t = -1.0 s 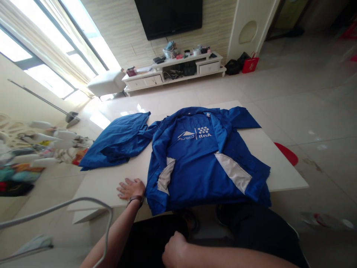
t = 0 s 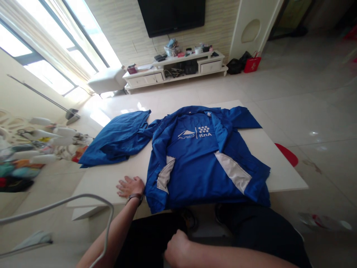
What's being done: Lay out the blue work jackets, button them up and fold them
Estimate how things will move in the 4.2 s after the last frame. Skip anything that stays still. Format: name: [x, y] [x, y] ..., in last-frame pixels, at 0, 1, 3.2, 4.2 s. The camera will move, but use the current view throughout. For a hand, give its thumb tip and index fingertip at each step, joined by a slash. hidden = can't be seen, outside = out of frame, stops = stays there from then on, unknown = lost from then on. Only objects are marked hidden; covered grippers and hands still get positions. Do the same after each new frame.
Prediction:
blue work jacket with yellow reflective stripes: [199, 156] [199, 156] [197, 156] [191, 151]
left hand: [134, 178]/[126, 177] [134, 178]/[126, 177] [206, 206]/[209, 200] unknown
right hand: [175, 266]/[172, 260] [174, 267]/[172, 263] [244, 153]/[244, 154] [194, 176]/[190, 176]

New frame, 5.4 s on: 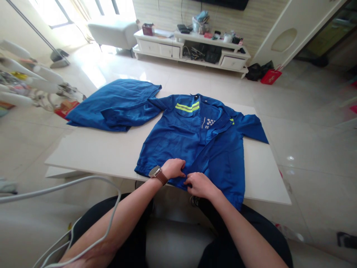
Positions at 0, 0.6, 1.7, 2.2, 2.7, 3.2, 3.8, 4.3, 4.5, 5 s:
left hand: [184, 176]/[182, 170] [184, 176]/[183, 170] [187, 170]/[184, 163] [187, 166]/[185, 162] [189, 164]/[184, 163] [186, 172]/[184, 163] [186, 170]/[184, 162] [185, 169]/[184, 170] [186, 167]/[186, 168] [186, 168]/[187, 168]
right hand: [190, 187]/[184, 186] [185, 191]/[185, 189] [189, 176]/[192, 172] [184, 185]/[188, 174] [190, 175]/[189, 176] [185, 181]/[186, 184] [182, 184]/[186, 179] [183, 183]/[186, 180] [184, 179]/[187, 180] [184, 178]/[188, 179]

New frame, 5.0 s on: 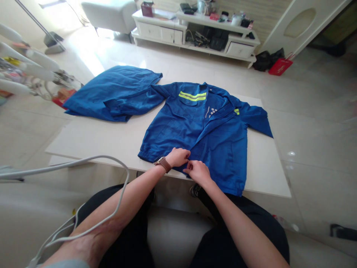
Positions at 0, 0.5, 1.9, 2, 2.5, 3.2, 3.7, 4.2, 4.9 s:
blue work jacket with yellow reflective stripes: [199, 132] [199, 131] [196, 145] [196, 146] [193, 142] [187, 142] stops
left hand: [187, 160]/[188, 160] [188, 160]/[188, 160] [183, 149]/[179, 152] [183, 149]/[180, 152] [184, 153]/[184, 154] [187, 157]/[188, 156] [195, 175]/[194, 170] [193, 165]/[192, 172] [197, 174]/[194, 172]
right hand: [184, 170]/[188, 171] [185, 169]/[191, 170] [210, 149]/[210, 149] [218, 145]/[217, 143] [204, 140]/[204, 131] [194, 128]/[199, 123] [212, 109]/[211, 113] unknown

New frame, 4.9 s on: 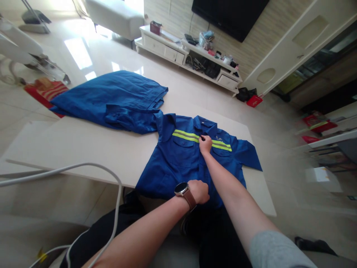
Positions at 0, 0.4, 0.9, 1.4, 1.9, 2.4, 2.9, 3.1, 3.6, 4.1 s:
left hand: [209, 196]/[203, 192] [208, 200]/[205, 197] [208, 200]/[207, 199] [207, 199]/[207, 200] [207, 200]/[207, 200] [207, 200]/[208, 201] [207, 200]/[206, 201] [207, 200]/[207, 201] [207, 197]/[209, 191] [204, 194]/[205, 190]

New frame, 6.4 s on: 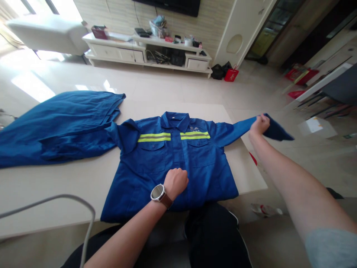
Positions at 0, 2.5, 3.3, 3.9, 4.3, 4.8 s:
blue work jacket with yellow reflective stripes: [174, 160] [169, 167] [174, 163] stops
left hand: [186, 175]/[183, 180] [107, 137]/[102, 129] [137, 164]/[147, 151] [137, 165]/[146, 150] [138, 164]/[146, 150] [154, 186]/[151, 160]
right hand: [259, 116]/[255, 114] [208, 174]/[202, 166] [208, 175]/[204, 165] [206, 142]/[207, 140] [222, 153]/[221, 151] [208, 181]/[202, 167]

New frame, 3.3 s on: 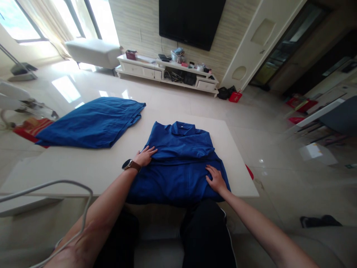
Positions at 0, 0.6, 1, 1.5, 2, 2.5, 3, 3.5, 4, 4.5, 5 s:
blue work jacket with yellow reflective stripes: [180, 162] [181, 161] [182, 162] [180, 162] [173, 157] [171, 146] [174, 161] [166, 215] [163, 173] [169, 169] [211, 157]
left hand: [150, 159]/[159, 150] [150, 159]/[158, 149] [151, 159]/[158, 149] [162, 178]/[160, 158] [157, 158]/[157, 142] [129, 167]/[125, 167] [108, 181]/[102, 182] [24, 210]/outside [112, 139]/[115, 139] [155, 177]/[153, 161] [172, 173]/[173, 161]
right hand: [207, 177]/[205, 169] [208, 149]/[209, 147] [220, 159]/[220, 158] [207, 182]/[202, 169] [192, 163]/[192, 153] [203, 188]/[202, 173] [229, 190]/[221, 184] [278, 236]/[266, 225] [207, 150]/[209, 143] [191, 179]/[191, 169] [212, 175]/[217, 169]

